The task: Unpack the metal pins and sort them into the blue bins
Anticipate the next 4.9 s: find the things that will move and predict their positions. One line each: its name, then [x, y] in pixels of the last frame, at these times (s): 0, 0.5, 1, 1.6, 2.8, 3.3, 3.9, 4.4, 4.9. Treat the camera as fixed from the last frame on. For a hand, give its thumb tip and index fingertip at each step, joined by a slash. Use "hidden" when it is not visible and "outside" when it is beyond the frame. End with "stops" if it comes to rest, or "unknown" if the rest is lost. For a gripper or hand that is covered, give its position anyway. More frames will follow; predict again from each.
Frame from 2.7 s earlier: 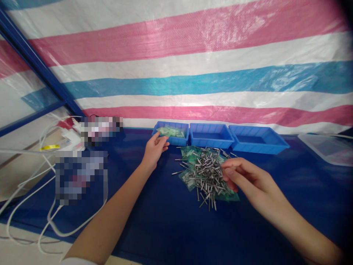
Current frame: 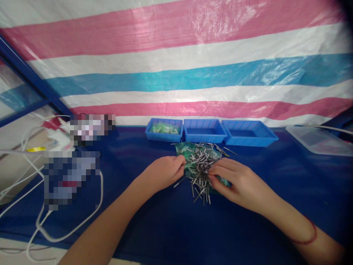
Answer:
green plastic packet of pins: [188, 169] [192, 159] [211, 171] [218, 182] [208, 166] [209, 169] [172, 138] [165, 129] [165, 129]
left hand: [183, 168]/[183, 169] [186, 156]/[188, 158] [212, 178]/[206, 177] [206, 179]/[219, 179] [207, 171]/[201, 174] [198, 159]/[206, 178] [177, 142]/[163, 137] [162, 137]/[159, 130] [163, 140]/[159, 129]
right hand: [212, 178]/[210, 182] [211, 178]/[207, 178] [211, 180]/[212, 185] [215, 168]/[210, 177] [213, 176]/[212, 163] [218, 175]/[214, 171] [219, 170]/[217, 155] [214, 174]/[211, 159] [211, 175]/[206, 162]

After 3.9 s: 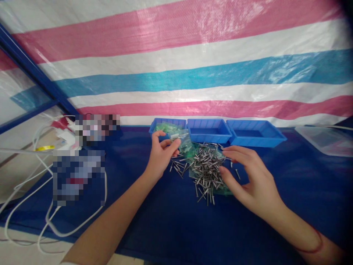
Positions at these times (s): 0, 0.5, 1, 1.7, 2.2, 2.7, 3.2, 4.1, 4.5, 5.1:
green plastic packet of pins: [176, 137] [168, 129] stops
green plastic packet of pins: [189, 152] [189, 152] [189, 152] [189, 152] [189, 152] [189, 152] [191, 154] [219, 172] [221, 158] [208, 167]
left hand: [181, 141]/[167, 137] [166, 136]/[162, 129] [166, 140]/[163, 129] [167, 141]/[161, 129] [175, 145]/[172, 133] [186, 162]/[187, 162] [186, 162]/[190, 150] [206, 172]/[214, 168] [197, 162]/[202, 155] [213, 170]/[206, 180]
right hand: [223, 170]/[221, 155] [219, 174]/[216, 159] [215, 175]/[211, 162] [214, 176]/[208, 164] [213, 176]/[207, 168] [225, 169]/[222, 172] [218, 169]/[215, 170] [224, 162]/[216, 183] [226, 163]/[225, 172] [224, 173]/[213, 164]

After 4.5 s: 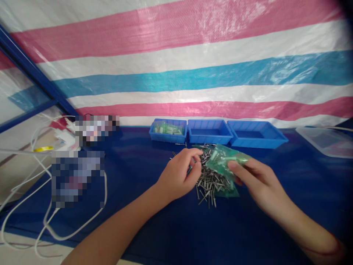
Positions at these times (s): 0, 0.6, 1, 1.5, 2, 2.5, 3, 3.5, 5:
green plastic packet of pins: [225, 160] [212, 170] [218, 174] [217, 169] [173, 126] [170, 129] stops
green plastic packet of pins: [228, 190] [228, 190] [228, 190] [228, 190] [228, 190] [228, 190] [230, 185] [228, 171] [218, 174]
left hand: [199, 164]/[204, 157] [216, 172]/[208, 182] [206, 175]/[211, 170] [214, 173]/[215, 171] [171, 119]/[168, 115] [182, 127]/[182, 123] [217, 197]/[221, 171] [226, 195]/[219, 169] [204, 174]/[213, 173]
right hand: [228, 165]/[228, 174] [227, 175]/[215, 166] [226, 159]/[216, 163] [223, 169]/[225, 157] [244, 149]/[247, 138] [237, 167]/[240, 172] [238, 187]/[239, 189] [236, 174]/[234, 176] [228, 157]/[215, 184]

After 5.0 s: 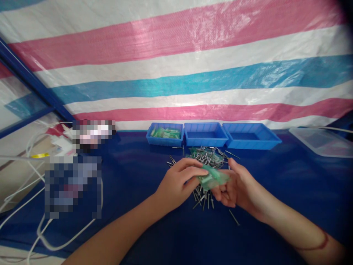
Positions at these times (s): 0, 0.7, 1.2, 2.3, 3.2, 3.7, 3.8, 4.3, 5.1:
green plastic packet of pins: [213, 177] [207, 183] [212, 186] [165, 131] stops
green plastic packet of pins: [216, 158] [216, 158] [216, 158] [216, 158] [214, 157] [221, 155] [226, 154] [211, 168] [209, 177]
left hand: [200, 178]/[209, 176] [208, 176]/[204, 190] [199, 183]/[215, 183] [159, 125]/[158, 124] [221, 202]/[218, 170] [216, 193]/[215, 170] [217, 193]/[213, 166] [209, 174]/[200, 180] [203, 164]/[205, 178]
right hand: [223, 160]/[211, 188] [219, 183]/[205, 174] [210, 171]/[209, 189] [222, 160]/[221, 170] [217, 155]/[217, 160] [227, 158]/[230, 155] [233, 157]/[236, 154] [215, 177]/[214, 164] [219, 184]/[208, 180]

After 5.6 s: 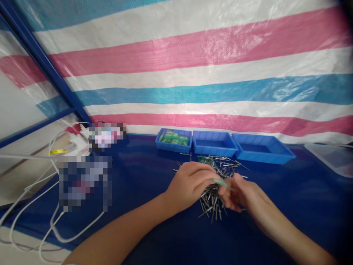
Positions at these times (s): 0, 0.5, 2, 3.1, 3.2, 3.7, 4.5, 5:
green plastic packet of pins: [222, 183] [226, 171] [184, 138] [176, 138] stops
green plastic packet of pins: [204, 160] [204, 160] [204, 160] [205, 162] [205, 162] [208, 153] [217, 174] [206, 163]
single metal pin: hidden hidden hidden hidden hidden hidden [204, 260] outside
left hand: [214, 180]/[220, 180] [206, 172]/[210, 159] [191, 137]/[189, 138] [204, 159]/[203, 152] [204, 157]/[204, 150] [207, 150]/[212, 147] [217, 176]/[214, 176] [204, 164]/[203, 163]
right hand: [231, 175]/[222, 198] [232, 177]/[231, 180] [234, 173]/[230, 163] [214, 178]/[208, 168] [214, 178]/[208, 169] [220, 176]/[216, 167] [217, 182]/[213, 178] outside

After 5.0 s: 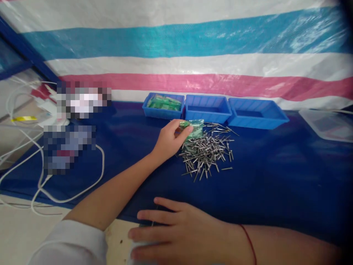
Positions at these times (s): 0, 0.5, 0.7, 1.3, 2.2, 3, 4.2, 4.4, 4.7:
green plastic packet of pins: [192, 129] [185, 126] [177, 120] [208, 146] [212, 149] [195, 144] [163, 103] stops
green plastic packet of pins: [189, 146] [189, 146] [189, 146] hidden hidden hidden [184, 140] [181, 139] [182, 136]
left hand: [190, 130]/[189, 129] [184, 124]/[183, 124] [178, 120]/[177, 119] [203, 150]/[211, 152] [200, 145]/[208, 146] [197, 133]/[195, 126] [182, 131]/[176, 136] [181, 134]/[177, 138] [179, 129]/[177, 133]
right hand: [158, 264]/[137, 256] [179, 201]/[162, 194] [198, 156]/[185, 150] [210, 135]/[204, 148] [214, 132]/[203, 155] [204, 152]/[199, 139] [186, 155]/[182, 138] [185, 153]/[181, 137] [186, 153]/[183, 140]

